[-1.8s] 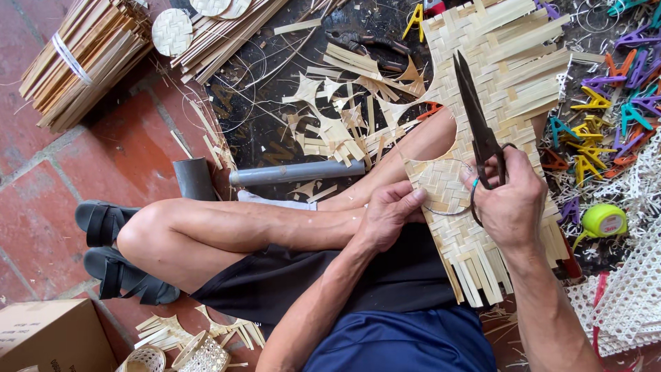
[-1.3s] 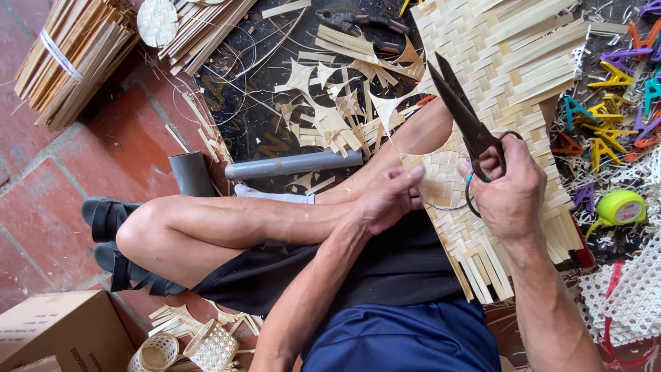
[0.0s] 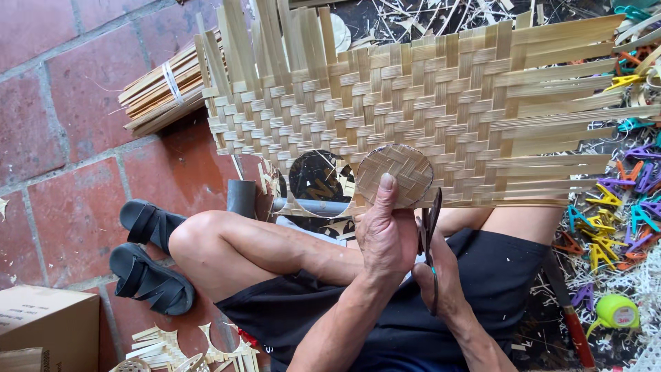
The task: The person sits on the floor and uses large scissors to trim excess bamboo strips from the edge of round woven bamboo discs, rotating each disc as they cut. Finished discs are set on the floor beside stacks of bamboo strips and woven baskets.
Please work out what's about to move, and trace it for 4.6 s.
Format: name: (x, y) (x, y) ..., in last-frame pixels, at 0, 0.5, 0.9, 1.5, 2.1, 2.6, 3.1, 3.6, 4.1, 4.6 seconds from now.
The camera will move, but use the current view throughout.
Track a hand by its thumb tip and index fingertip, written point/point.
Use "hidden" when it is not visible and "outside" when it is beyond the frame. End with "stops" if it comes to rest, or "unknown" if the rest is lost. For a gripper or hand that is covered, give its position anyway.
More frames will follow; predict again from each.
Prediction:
large black scissors: (429, 240) (428, 233) (428, 230) (430, 231) (432, 236) (427, 245) (444, 238) (447, 239) (450, 243) (455, 243)
woven bamboo sheet: (398, 119) (401, 121) (400, 125) (399, 132) (397, 138) (382, 137) (399, 138) (408, 140) (422, 138) (430, 137)
round woven bamboo disc: (396, 177) (393, 179) (393, 187) (393, 197) (391, 206) (388, 205) (394, 210) (398, 215) stops
left hand: (384, 181)/(387, 161) (383, 183)/(384, 164) (383, 191)/(384, 176) (385, 199)/(387, 188) (381, 210)/(375, 192) (392, 199)/(396, 186) (385, 206)/(404, 195) (392, 213)/(401, 201) (407, 228)/(419, 227) (395, 220)/(399, 206)
right hand: (420, 266)/(411, 220) (418, 256)/(411, 249) (416, 252)/(397, 228) (427, 261)/(398, 238) (421, 268)/(395, 247) (452, 281)/(392, 257) (474, 273)/(417, 251) (473, 272)/(420, 254) (475, 276)/(427, 254) (468, 279)/(439, 265)

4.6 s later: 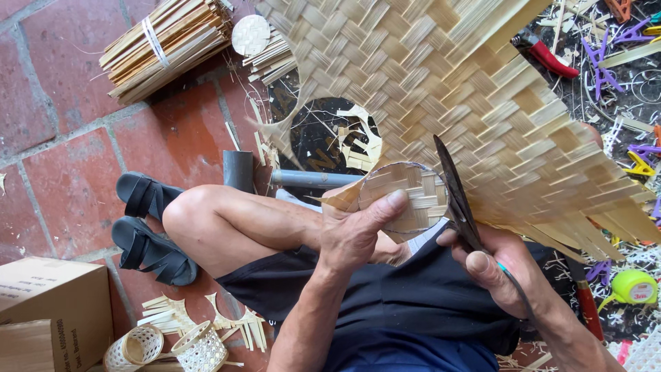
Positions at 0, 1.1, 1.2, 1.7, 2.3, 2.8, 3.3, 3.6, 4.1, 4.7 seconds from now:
large black scissors: (466, 222) (464, 229) (464, 225) (467, 221) (462, 212) (461, 210) (467, 201) (460, 195) (472, 174) (539, 147)
woven bamboo sheet: (444, 103) (458, 99) (457, 98) (472, 90) (508, 99) (517, 117) (507, 126) (488, 156) (387, 109) (387, 109)
round woven bamboo disc: (404, 197) (393, 214) (393, 212) (390, 212) (384, 214) (381, 218) (379, 214) (379, 212) (370, 213) (408, 167)
left hand: (400, 199)/(405, 182) (389, 214)/(394, 180) (389, 212)/(393, 177) (386, 210)/(396, 175) (382, 212)/(397, 173) (380, 217)/(395, 173) (382, 214)/(400, 183) (380, 212)/(396, 177) (373, 215)/(382, 202) (316, 167)/(395, 141)
right hand: (478, 262)/(446, 243) (471, 259)/(447, 242) (467, 256)/(452, 243) (470, 247)/(457, 232) (473, 243)/(464, 231) (467, 236)/(465, 230) (471, 227)/(473, 215) (461, 223)/(444, 194) (472, 205)/(443, 168) (436, 180)/(455, 163)

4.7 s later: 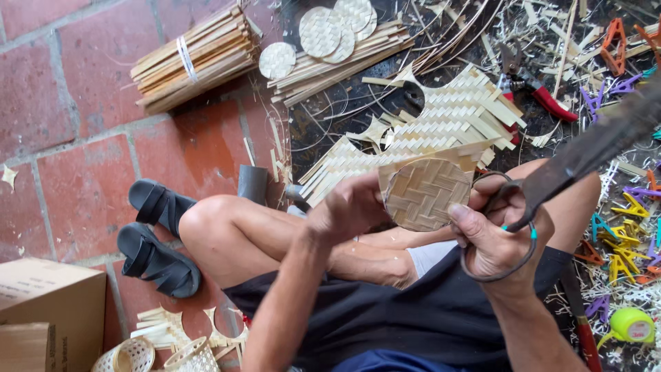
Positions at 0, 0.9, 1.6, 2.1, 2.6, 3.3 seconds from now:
large black scissors: (547, 184) (425, 222) (437, 225) (439, 226) (444, 230) (447, 237)
round woven bamboo disc: (428, 194) (389, 193) (397, 198) (398, 205) (402, 210) (405, 221)
left hand: (347, 189)/(416, 170) (391, 188)/(391, 172) (403, 194)/(399, 177) (406, 204)/(404, 188) (409, 209)/(410, 192) (413, 224)/(417, 207)
right hand: (451, 208)/(469, 193) (421, 262)/(406, 219) (424, 255)/(410, 238) (430, 262)/(420, 249) (438, 264)/(422, 256) (448, 274)/(440, 268)

